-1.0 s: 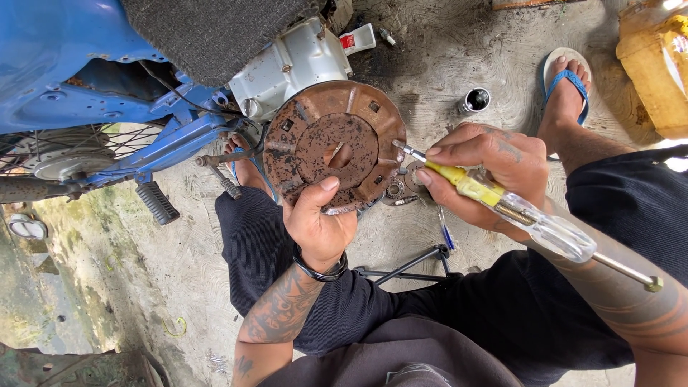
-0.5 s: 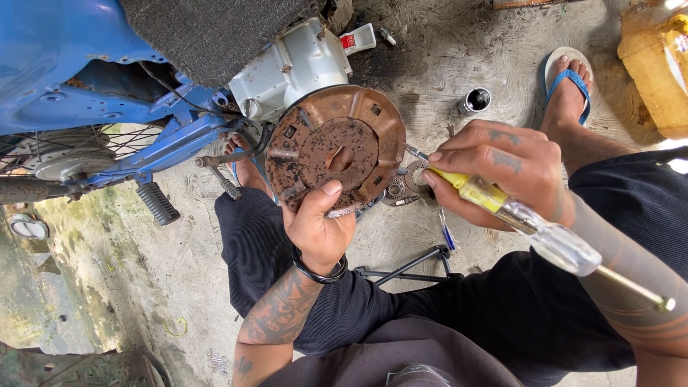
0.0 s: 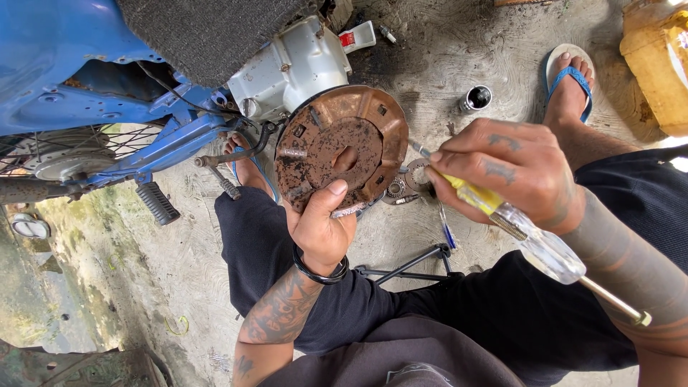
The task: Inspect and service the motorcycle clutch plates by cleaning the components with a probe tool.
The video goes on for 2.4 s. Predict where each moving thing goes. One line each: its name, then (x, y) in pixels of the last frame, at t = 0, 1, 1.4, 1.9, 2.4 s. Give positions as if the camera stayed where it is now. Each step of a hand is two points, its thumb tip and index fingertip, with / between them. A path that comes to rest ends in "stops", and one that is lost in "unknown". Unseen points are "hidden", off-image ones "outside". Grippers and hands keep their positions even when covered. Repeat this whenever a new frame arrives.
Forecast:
round rusty clutch assembly: (341, 153) (343, 146) (345, 147) (353, 150) (367, 155)
yellow and clear probe screwdriver: (521, 229) (504, 239) (514, 232) (545, 224) (544, 217)
left hand: (334, 185)/(247, 153) (332, 175)/(305, 137) (349, 178)/(338, 177) (364, 187)/(345, 183) (368, 190)/(356, 186)
right hand: (422, 176)/(439, 170) (418, 185)/(424, 176) (419, 177)/(429, 168) (431, 171)/(451, 161) (428, 174)/(447, 163)

